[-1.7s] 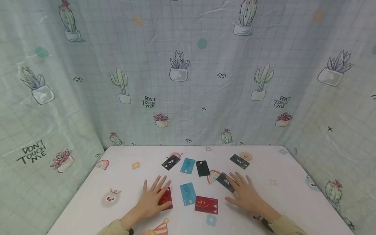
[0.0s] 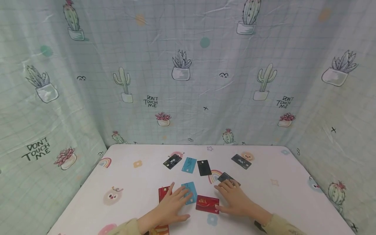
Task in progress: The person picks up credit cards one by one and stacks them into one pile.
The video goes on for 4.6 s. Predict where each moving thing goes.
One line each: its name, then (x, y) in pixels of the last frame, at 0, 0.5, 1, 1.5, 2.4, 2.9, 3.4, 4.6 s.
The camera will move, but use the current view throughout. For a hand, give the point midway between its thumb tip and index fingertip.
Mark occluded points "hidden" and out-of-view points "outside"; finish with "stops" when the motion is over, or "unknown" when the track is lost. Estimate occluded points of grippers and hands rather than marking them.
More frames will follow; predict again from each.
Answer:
red VIP credit card: (207, 204) (207, 204) (207, 204) (207, 204) (207, 204) (207, 203) (208, 203) (211, 197)
left hand: (191, 206) (195, 206) (199, 204) (200, 203) (200, 204) (201, 204) (201, 204) (205, 198)
right hand: (213, 198) (212, 202) (211, 205) (211, 206) (212, 206) (211, 206) (210, 206) (214, 200)

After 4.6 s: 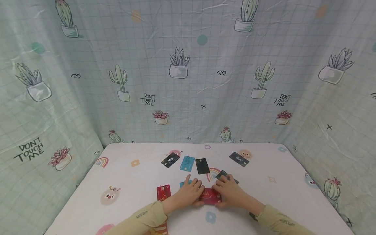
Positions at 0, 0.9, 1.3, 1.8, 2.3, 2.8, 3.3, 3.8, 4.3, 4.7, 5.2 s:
red VIP credit card: (210, 196) (210, 190) (209, 189) stops
left hand: (203, 196) (202, 191) stops
right hand: (213, 199) (212, 191) stops

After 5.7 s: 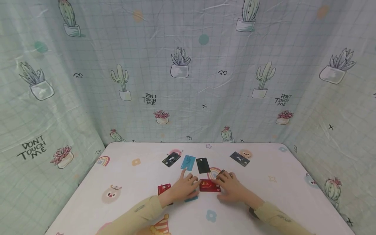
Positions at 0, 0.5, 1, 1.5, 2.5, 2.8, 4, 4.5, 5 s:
light blue credit card: (191, 198) (191, 198) (191, 198) (191, 198) (191, 198) (190, 191) (185, 184) stops
left hand: (199, 189) (194, 194) (189, 197) (183, 197) (185, 190) (186, 191) (183, 190) stops
right hand: (213, 190) (211, 190) (208, 193) (203, 194) (193, 200) (193, 201) (190, 198) (189, 196) (188, 194)

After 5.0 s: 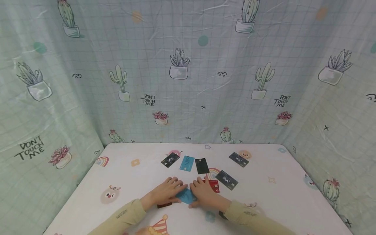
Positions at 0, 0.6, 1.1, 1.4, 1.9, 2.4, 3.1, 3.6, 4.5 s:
light blue credit card: (187, 196) (186, 196) (187, 196) (186, 196) (186, 195) (187, 196) (188, 197) (189, 198) (196, 197)
right hand: (188, 197) (188, 198) (188, 198) (188, 197) (188, 198) (188, 199) (189, 199) (192, 200) (199, 198)

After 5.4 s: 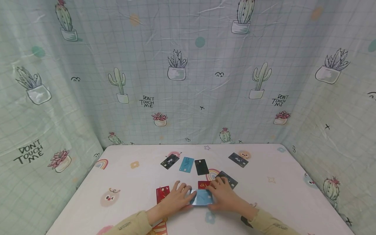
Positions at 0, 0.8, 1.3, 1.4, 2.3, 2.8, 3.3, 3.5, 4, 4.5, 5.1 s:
light blue credit card: (202, 198) (205, 195) (207, 193) (207, 192) (209, 188) stops
left hand: (194, 201) (197, 199) (198, 196) (198, 196) (201, 191) stops
right hand: (206, 198) (210, 196) (212, 195) (213, 195) (215, 190) stops

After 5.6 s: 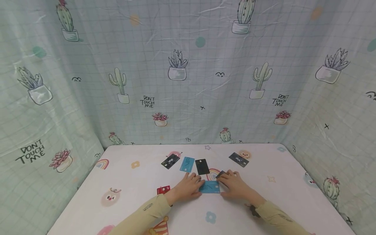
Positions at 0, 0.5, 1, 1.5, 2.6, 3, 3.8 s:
dark gray VIP credit card: (222, 176) (222, 176) (225, 180) (227, 180) stops
left hand: (203, 188) (206, 188) (212, 186) (219, 183) (225, 180) stops
right hand: (217, 188) (223, 188) (226, 186) (230, 184) (228, 184) (228, 185) (231, 183)

